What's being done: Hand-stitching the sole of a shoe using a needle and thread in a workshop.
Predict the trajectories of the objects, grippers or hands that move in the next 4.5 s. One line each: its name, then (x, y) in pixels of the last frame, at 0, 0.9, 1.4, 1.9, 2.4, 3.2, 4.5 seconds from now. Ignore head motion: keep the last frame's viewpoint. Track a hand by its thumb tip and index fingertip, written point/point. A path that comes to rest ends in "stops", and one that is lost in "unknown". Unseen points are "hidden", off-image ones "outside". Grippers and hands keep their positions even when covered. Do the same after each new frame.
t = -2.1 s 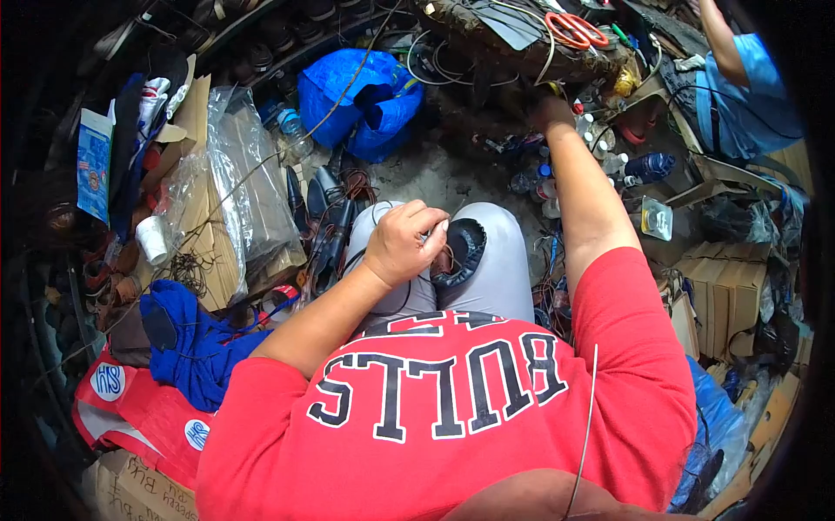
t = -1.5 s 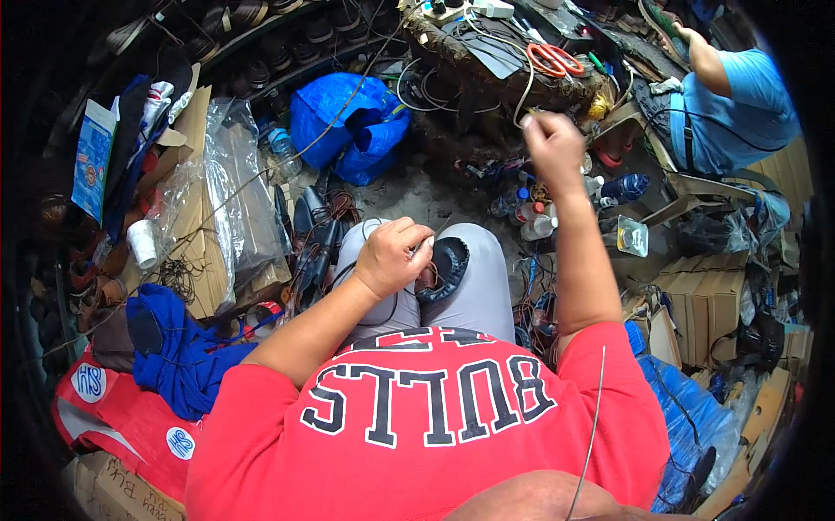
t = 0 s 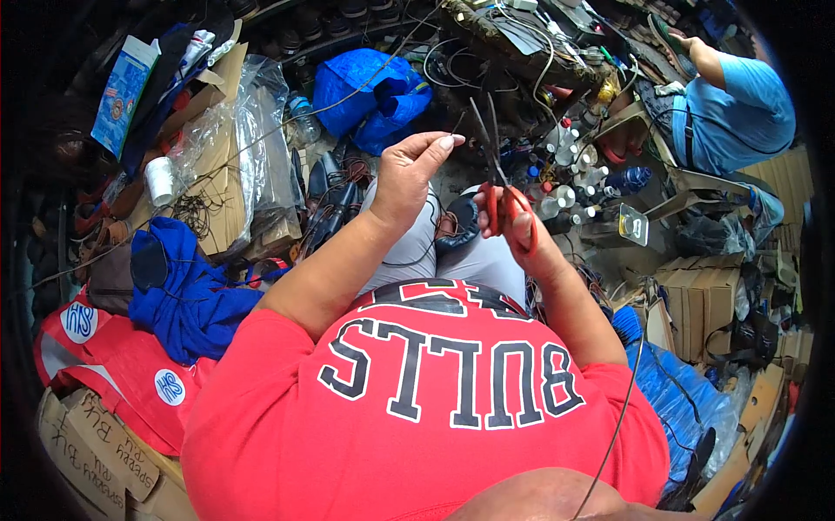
red-handled scissors: (504, 193) (487, 192) (488, 193) (492, 193) (566, 135) (564, 54) (563, 54)
left hand: (449, 141)/(460, 137) (459, 160)/(464, 158) (461, 161)/(466, 159) unknown
right hand: (531, 220)/(480, 192) (513, 216)/(462, 199) (509, 212)/(469, 198) (510, 213)/(474, 203) (549, 141)/(547, 141) (562, 49)/(580, 54) (469, 168)/(466, 163)

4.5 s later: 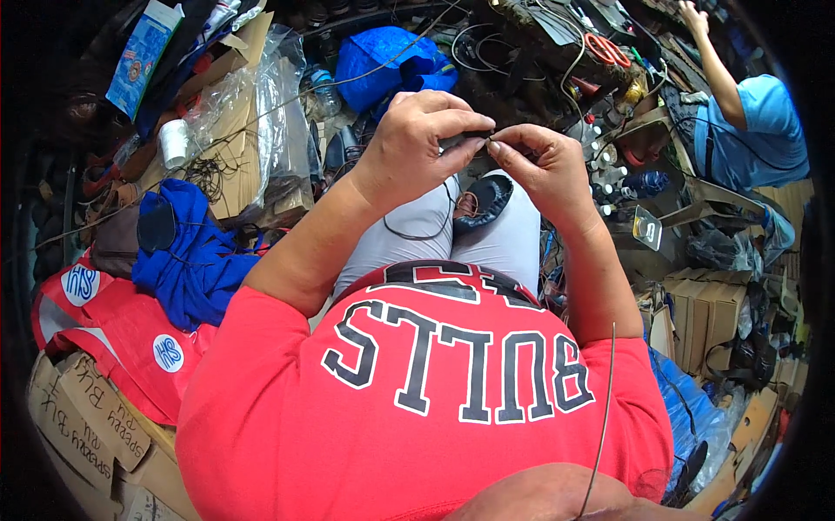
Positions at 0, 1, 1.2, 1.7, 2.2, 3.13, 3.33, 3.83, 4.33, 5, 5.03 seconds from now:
dark stitching thread: (449, 204) (450, 211) (449, 209) (443, 190) (444, 194) (446, 208) (448, 208) (452, 211) (442, 231) (445, 212) (447, 210)
thin metal sewing needle: (607, 419) (607, 419) (607, 419) (607, 419) (607, 419) (607, 419) (607, 419) (607, 419) (607, 419) (493, 135) (492, 135)
left hand: (473, 144)/(488, 125) (470, 137)/(472, 132) (474, 130)/(475, 123) (435, 76)/(434, 74) (498, 126)/(501, 114) (499, 132)/(494, 127) (499, 132)/(495, 129) (511, 131)/(510, 140) (498, 236)/(526, 174) (485, 155)/(490, 139) (485, 156)/(490, 140)
right hand: (497, 148)/(494, 143) (492, 145)/(494, 145) (494, 139)/(496, 144) (513, 139)/(513, 142) (515, 142)/(511, 137) (538, 139)/(531, 108) (515, 143)/(505, 130) (525, 148)/(521, 143) (530, 145)/(527, 139) (515, 143)/(512, 139) (512, 143)/(510, 139)

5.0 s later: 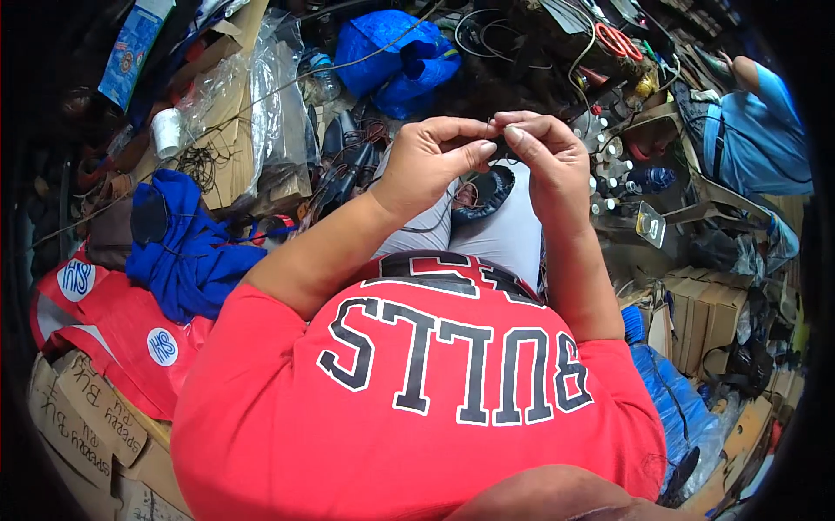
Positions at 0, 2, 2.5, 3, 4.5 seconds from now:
right hand: (518, 135)/(515, 131) (485, 132)/(483, 131) stops

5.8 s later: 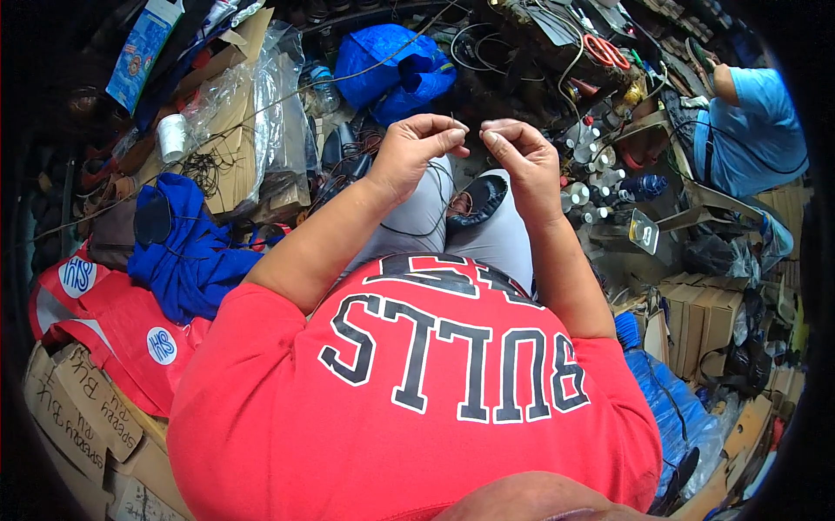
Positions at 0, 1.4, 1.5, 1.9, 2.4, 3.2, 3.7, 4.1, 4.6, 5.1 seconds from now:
left hand: (458, 133)/(464, 127) (466, 147)/(471, 135) (466, 146)/(471, 135) (468, 149)/(473, 137) (469, 150)/(473, 138) (469, 142)/(473, 130) (466, 135)/(468, 128) (456, 105)/(457, 103) (488, 119)/(490, 111) (484, 111)/(479, 112)
right hand: (491, 138)/(488, 134) (476, 138)/(478, 138) (475, 138)/(478, 137) (476, 138)/(479, 138) (478, 136)/(478, 135) (486, 142)/(486, 135) (483, 139)/(486, 138) (488, 133)/(491, 136) (501, 126)/(494, 126) (513, 120)/(505, 106)

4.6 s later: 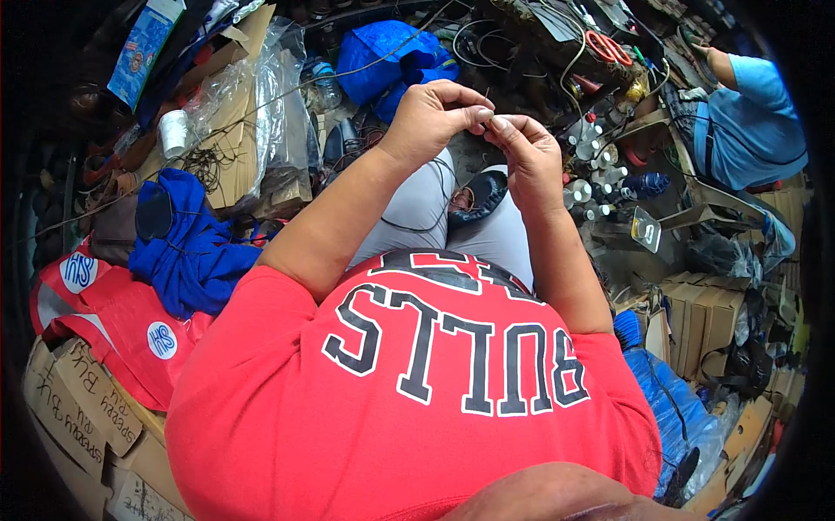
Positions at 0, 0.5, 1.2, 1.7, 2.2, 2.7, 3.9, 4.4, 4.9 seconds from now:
left hand: (489, 114)/(491, 106) (485, 106)/(481, 106) (481, 114)/(485, 108) (487, 138)/(494, 120) (485, 139)/(492, 121) (487, 140)/(491, 121) (486, 140)/(493, 123) (483, 142)/(486, 121) (483, 121)/(486, 112)
right hand: (502, 121)/(495, 121) (515, 115)/(506, 101) (514, 119)/(513, 115) (501, 123)/(502, 123) (495, 125)/(499, 125) unknown

